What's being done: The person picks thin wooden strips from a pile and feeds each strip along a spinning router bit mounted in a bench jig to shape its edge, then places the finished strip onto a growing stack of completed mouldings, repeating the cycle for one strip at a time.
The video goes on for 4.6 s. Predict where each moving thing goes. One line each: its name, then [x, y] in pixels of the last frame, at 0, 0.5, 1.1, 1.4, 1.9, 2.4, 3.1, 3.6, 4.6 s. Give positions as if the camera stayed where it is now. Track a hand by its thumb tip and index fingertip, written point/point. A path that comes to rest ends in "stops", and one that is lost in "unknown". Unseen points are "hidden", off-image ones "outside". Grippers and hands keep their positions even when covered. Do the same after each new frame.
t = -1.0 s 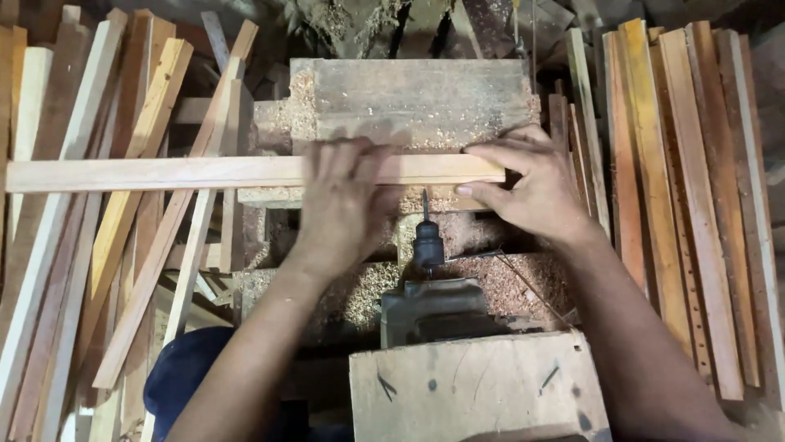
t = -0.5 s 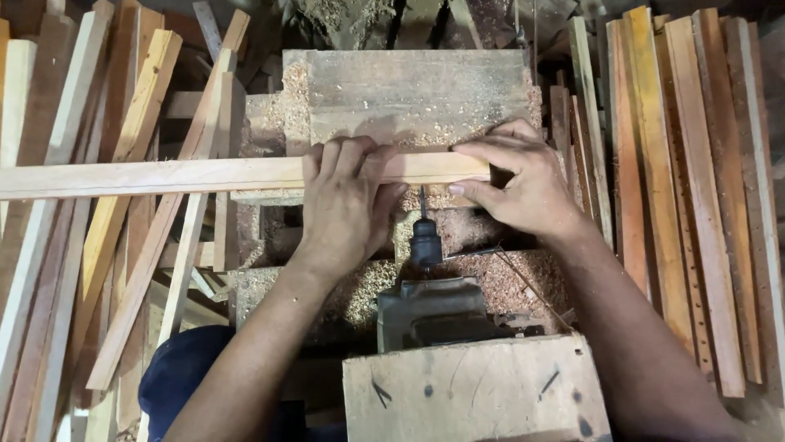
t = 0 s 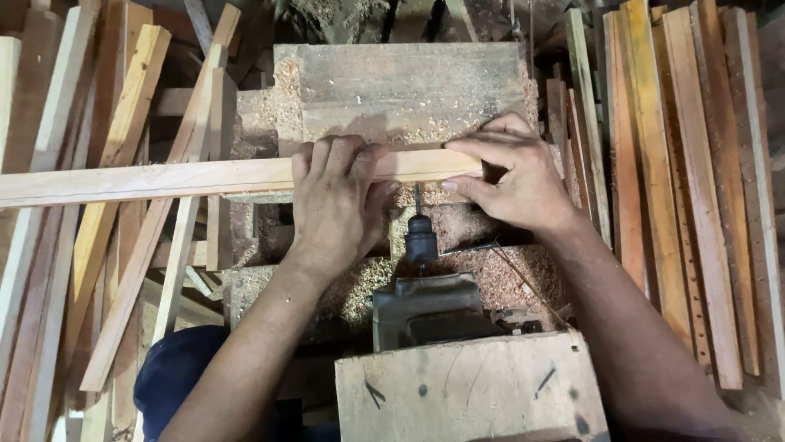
pale wooden strip: [233, 177] [228, 177] [212, 173] [211, 177] [184, 176] [187, 178] [192, 169] [334, 153] [758, 219]
left hand: [390, 187]/[383, 154] [385, 193]/[377, 165] [387, 187]/[381, 155] [384, 191]/[378, 160] [392, 190]/[388, 154] [386, 188]/[382, 158] [314, 201]/[294, 140] [435, 208]/[444, 175] [696, 263]/[701, 209]
right hand: [454, 180]/[452, 147] [451, 187]/[456, 146] [450, 180]/[448, 147] [447, 185]/[447, 152] [440, 178]/[434, 143] [437, 182]/[434, 149] [458, 171]/[456, 132] [535, 243]/[532, 196] [716, 278]/[749, 270]

